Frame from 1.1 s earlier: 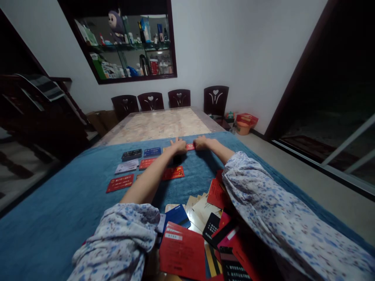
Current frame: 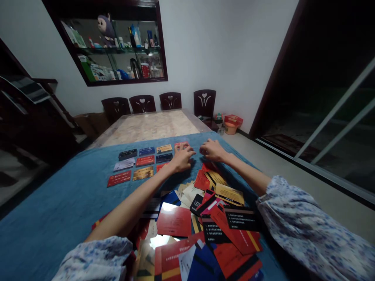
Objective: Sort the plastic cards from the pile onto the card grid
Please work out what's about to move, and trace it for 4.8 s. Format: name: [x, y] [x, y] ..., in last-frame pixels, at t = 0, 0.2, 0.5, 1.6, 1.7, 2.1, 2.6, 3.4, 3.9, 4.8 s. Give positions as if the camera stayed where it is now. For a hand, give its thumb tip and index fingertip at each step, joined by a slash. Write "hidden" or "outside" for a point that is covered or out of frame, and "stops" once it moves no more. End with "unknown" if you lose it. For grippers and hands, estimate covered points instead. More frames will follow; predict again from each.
gold card with black stripe: [229, 194] [229, 194] [229, 194] [225, 188] [224, 188] [221, 181] [220, 178] [218, 173] [213, 171] [181, 156]
left hand: [191, 161]/[197, 155] [199, 169]/[206, 164] [217, 190]/[221, 189] [218, 195]/[214, 194] [218, 194]/[213, 194] [213, 186]/[217, 185] [206, 184]/[216, 176] [206, 177]/[215, 166] [202, 178]/[205, 161] [172, 165]/[175, 153]
right hand: [205, 153]/[201, 155] [209, 158]/[207, 160] [217, 169]/[217, 170] [227, 197]/[222, 187] [227, 196]/[223, 188] [229, 182]/[227, 187] [230, 182]/[220, 175] [226, 177]/[220, 166] [222, 175]/[214, 164] [188, 159]/[184, 152]

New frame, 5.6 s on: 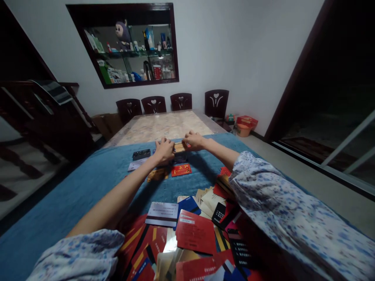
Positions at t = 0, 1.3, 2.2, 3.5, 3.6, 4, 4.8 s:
red card with gold emblem: [196, 232] [196, 232] [196, 232] [196, 232] [196, 232] [194, 222] [194, 215]
left hand: [173, 153]/[175, 148] [172, 155]/[174, 151] [173, 164]/[178, 160] [185, 239]/[187, 231] [185, 241]/[187, 231] [184, 228]/[186, 226] [180, 227]/[188, 220]
right hand: [186, 150]/[184, 146] [184, 151]/[182, 150] [190, 160]/[187, 157] [201, 230]/[201, 224] [200, 235]/[200, 227] [201, 244]/[198, 220] [204, 221]/[197, 220]

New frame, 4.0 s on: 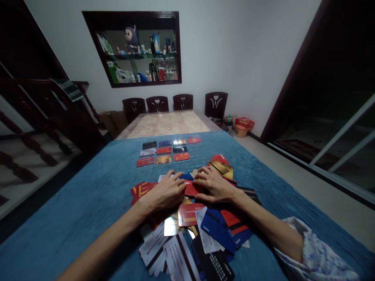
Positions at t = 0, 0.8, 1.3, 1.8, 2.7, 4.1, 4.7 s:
red card with gold emblem: [190, 189] [190, 184] [190, 183] [191, 179] [188, 175] [186, 177] [189, 171]
left hand: [183, 191]/[185, 191] [181, 189]/[186, 185] [178, 184]/[187, 180] [179, 183]/[185, 184] [181, 176]/[185, 173] [174, 180]/[182, 170] [178, 178]/[184, 165]
right hand: [194, 198]/[193, 187] [197, 186]/[192, 185] [199, 184]/[196, 182] [201, 179]/[199, 180] [190, 175]/[184, 170] [194, 183]/[188, 169] [198, 173]/[192, 162]

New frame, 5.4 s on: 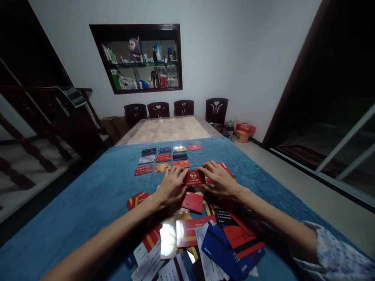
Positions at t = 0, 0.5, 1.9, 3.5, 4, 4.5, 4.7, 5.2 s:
red card with gold emblem: [195, 177] [196, 168] [197, 145] stops
left hand: [185, 185]/[189, 172] [187, 176]/[191, 164] [190, 151]/[191, 149] [191, 151]/[191, 148] [190, 150]/[191, 144] [194, 158]/[195, 153] [198, 163]/[200, 157] [207, 176]/[218, 169]
right hand: [202, 183]/[196, 170] [203, 174]/[198, 163] [201, 150]/[200, 147] [200, 150]/[198, 148] [207, 148]/[202, 144] [217, 155]/[214, 156] [220, 160]/[218, 161] [225, 174]/[224, 174]

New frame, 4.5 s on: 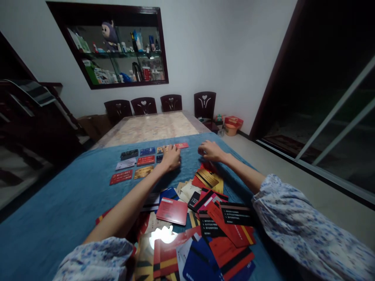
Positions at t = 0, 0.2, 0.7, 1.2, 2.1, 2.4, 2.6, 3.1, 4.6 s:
gold patterned card: [209, 178] [209, 178] [209, 178] [205, 177] [201, 179] [199, 179] [199, 180] [199, 175] [198, 170]
left hand: [179, 159]/[180, 153] [183, 164]/[186, 158] [193, 178]/[205, 170] [197, 183]/[207, 176] [194, 186]/[194, 184] [190, 185]/[193, 185] [189, 183]/[193, 184] [187, 182]/[197, 176] [190, 179]/[193, 168]
right hand: [204, 154]/[200, 155] [207, 160]/[204, 160] [211, 174]/[211, 174] [207, 183]/[208, 180] [206, 187]/[202, 181] [206, 181]/[205, 179] [208, 177]/[206, 177] [210, 174]/[204, 172] [203, 176]/[201, 163]

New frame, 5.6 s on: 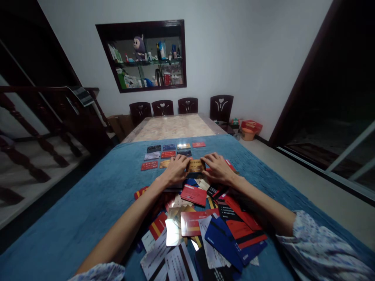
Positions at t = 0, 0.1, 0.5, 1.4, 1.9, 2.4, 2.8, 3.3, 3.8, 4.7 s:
gold patterned card: [196, 165] [194, 166] [185, 166] [167, 163] stops
left hand: [187, 172]/[193, 161] [185, 173]/[191, 163] [176, 173]/[182, 164] [159, 170]/[164, 165] [160, 170]/[163, 167] [159, 170]/[162, 167] [160, 170]/[163, 167] [160, 169]/[163, 167] [159, 171]/[165, 168] [165, 187]/[170, 182]
right hand: [203, 171]/[200, 160] [202, 171]/[198, 161] [193, 171]/[189, 161] [175, 168]/[174, 163] [175, 168]/[174, 165] [174, 168]/[173, 165] [175, 167]/[174, 166] [175, 166]/[173, 164] [178, 170]/[175, 167] [178, 191]/[178, 182]

